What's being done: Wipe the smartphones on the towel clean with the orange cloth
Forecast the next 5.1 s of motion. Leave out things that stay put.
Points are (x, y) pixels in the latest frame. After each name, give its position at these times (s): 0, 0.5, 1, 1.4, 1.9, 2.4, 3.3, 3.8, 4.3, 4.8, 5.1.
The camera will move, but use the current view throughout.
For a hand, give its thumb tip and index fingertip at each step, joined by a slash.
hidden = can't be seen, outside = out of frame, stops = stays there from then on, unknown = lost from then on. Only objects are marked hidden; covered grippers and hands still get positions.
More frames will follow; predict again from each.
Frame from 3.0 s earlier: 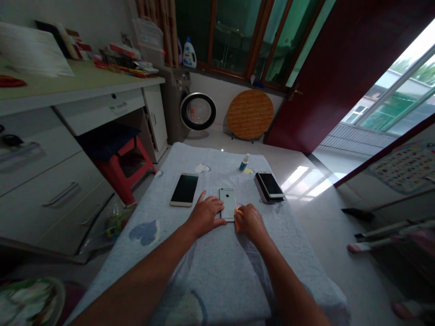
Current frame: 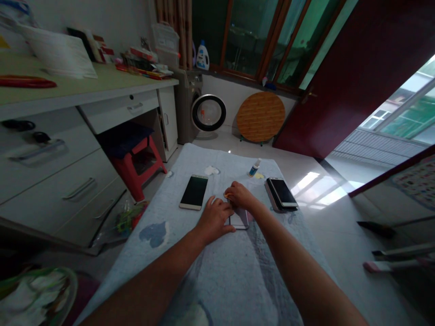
orange cloth: (228, 196) (227, 214) (239, 202) (231, 194) (234, 192) (232, 193) (231, 194) (236, 202) (233, 192) (229, 219) (241, 219)
left hand: (235, 230)/(235, 216) (231, 226)/(230, 195) (234, 230)/(236, 216) (236, 230)/(239, 218) (236, 231)/(237, 219) (236, 230)/(237, 219) (236, 230)/(237, 218) (236, 231)/(236, 218) (236, 231)/(236, 217) (234, 228)/(235, 206) (235, 231)/(235, 211)
right hand: (227, 196)/(224, 197) (229, 223)/(228, 226) (239, 203)/(236, 203) (232, 193)/(231, 197) (234, 193)/(234, 197) (233, 194)/(233, 198) (232, 196)/(233, 199) (237, 204)/(237, 207) (233, 195)/(233, 198) (231, 226)/(230, 224) (242, 223)/(240, 224)

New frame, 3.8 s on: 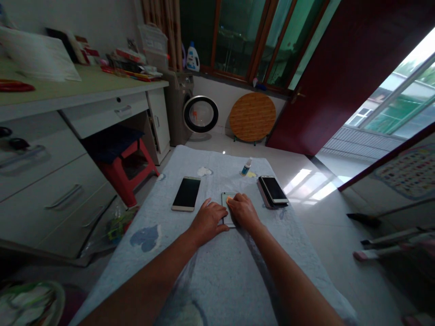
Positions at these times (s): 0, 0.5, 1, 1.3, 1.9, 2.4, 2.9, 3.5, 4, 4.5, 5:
orange cloth: (228, 201) (226, 192) (222, 218) (234, 217) (227, 191) (226, 208) (228, 206) (231, 193) (233, 218) (230, 194) (229, 207)
left hand: (229, 229)/(229, 217) (229, 229)/(228, 216) (227, 227)/(228, 205) (228, 230)/(228, 210) (228, 230)/(228, 210) (229, 227)/(227, 206) (229, 228)/(229, 207) stops
right hand: (230, 203)/(230, 206) (226, 195)/(226, 198) (224, 225)/(223, 223) (235, 221)/(233, 222) (229, 194)/(228, 197) (227, 216)/(224, 212) (229, 214)/(227, 211) (231, 198)/(230, 194) (234, 227)/(231, 217) (230, 198)/(229, 197) (229, 215)/(227, 209)

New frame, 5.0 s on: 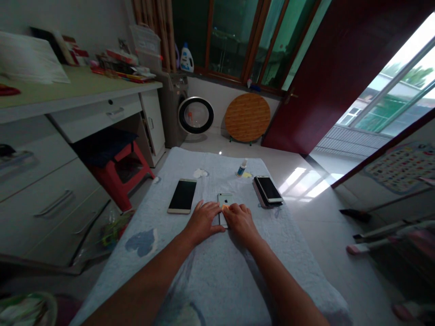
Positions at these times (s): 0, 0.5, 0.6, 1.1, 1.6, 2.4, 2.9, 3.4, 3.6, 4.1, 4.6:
orange cloth: (225, 208) (231, 204) (234, 202) (244, 204) (252, 205) stops
silver iPhone with black front: (226, 210) (226, 210) (227, 210) (228, 210) (227, 209) (227, 206) (229, 207) (225, 208) (225, 207) (244, 197) (270, 185)
left hand: (225, 230)/(225, 210) (223, 230)/(223, 211) (223, 229)/(223, 211) (224, 223)/(223, 211) (212, 210)/(219, 206) (212, 209)/(219, 198) (211, 208)/(218, 198) (204, 202)/(211, 191) (196, 197)/(201, 186) (196, 198)/(195, 186) (193, 199)/(187, 188)
right hand: (225, 217)/(223, 211) (230, 208)/(229, 206) (234, 205)/(232, 204) (247, 204)/(246, 208) (220, 217)/(228, 205) (229, 217)/(229, 205) (240, 212)/(234, 200) (219, 218)/(230, 203) (223, 217)/(230, 203) (242, 205)/(249, 191) (269, 189)/(275, 182)

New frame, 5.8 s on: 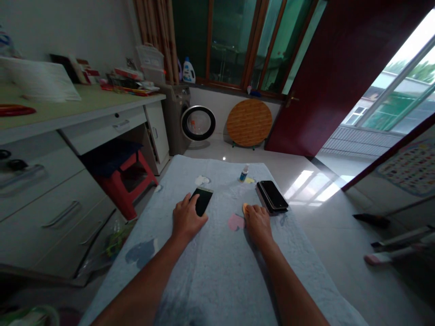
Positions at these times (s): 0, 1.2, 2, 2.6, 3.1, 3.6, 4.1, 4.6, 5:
orange cloth: (245, 209) (236, 210) (230, 230) (226, 219) (233, 236) (223, 231) (241, 219) (225, 226) (237, 228)
gold smartphone with black screen: (198, 205) (228, 220) (227, 221) (231, 221) (234, 217) (231, 216) stops
left hand: (202, 213)/(198, 195) (227, 248)/(227, 216) (229, 247)/(223, 212) (230, 249)/(225, 215) (227, 242)/(226, 216) (229, 241)/(224, 213) (234, 244)/(227, 213) (230, 238)/(224, 213) (232, 240)/(225, 213)
right hand: (247, 211)/(245, 210) (238, 212)/(233, 208) (232, 232)/(228, 237) (229, 220)/(225, 225) (236, 239)/(232, 243) (227, 235)/(222, 238) (244, 221)/(240, 222) (229, 228)/(224, 231) (239, 230)/(237, 234)

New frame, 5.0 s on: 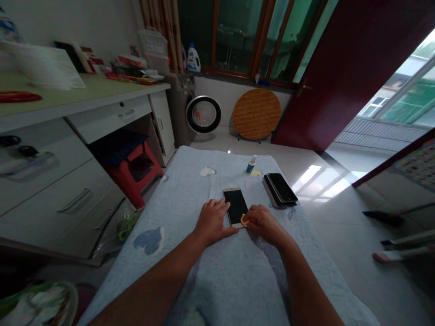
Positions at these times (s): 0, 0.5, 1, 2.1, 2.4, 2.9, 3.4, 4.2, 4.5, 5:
orange cloth: (244, 220) (232, 221) (248, 217) (236, 224) (241, 213) (240, 193) (230, 193) (225, 192) (230, 192) (245, 195)
right hand: (246, 222)/(243, 225) (235, 224)/(230, 228) (252, 219)/(247, 220) (240, 225)/(235, 228) (245, 215)/(239, 216) (241, 193)/(239, 193) (230, 192)/(229, 194) (226, 191)/(226, 192) (231, 190)/(231, 192) (245, 193)/(247, 196)

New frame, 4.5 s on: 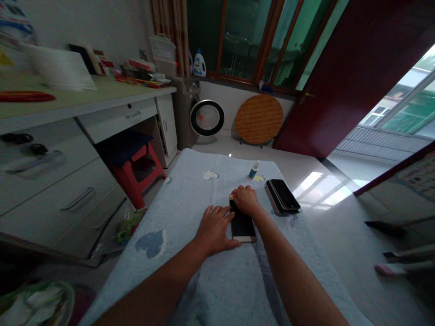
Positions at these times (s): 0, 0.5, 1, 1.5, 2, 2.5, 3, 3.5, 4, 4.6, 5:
orange cloth: (232, 197) (247, 201) (254, 236) (249, 207) (238, 195) (230, 196) (239, 195) (232, 196) (247, 201) (254, 232) (248, 200)
right hand: (233, 195)/(233, 196) (248, 198)/(250, 202) (257, 233)/(257, 240) (250, 206)/(252, 209) (239, 195)/(239, 196) (230, 196)/(231, 197) (240, 195)/(240, 196) (234, 195)/(234, 196) (249, 200)/(250, 202) (256, 232)/(257, 236) (249, 201)/(250, 204)

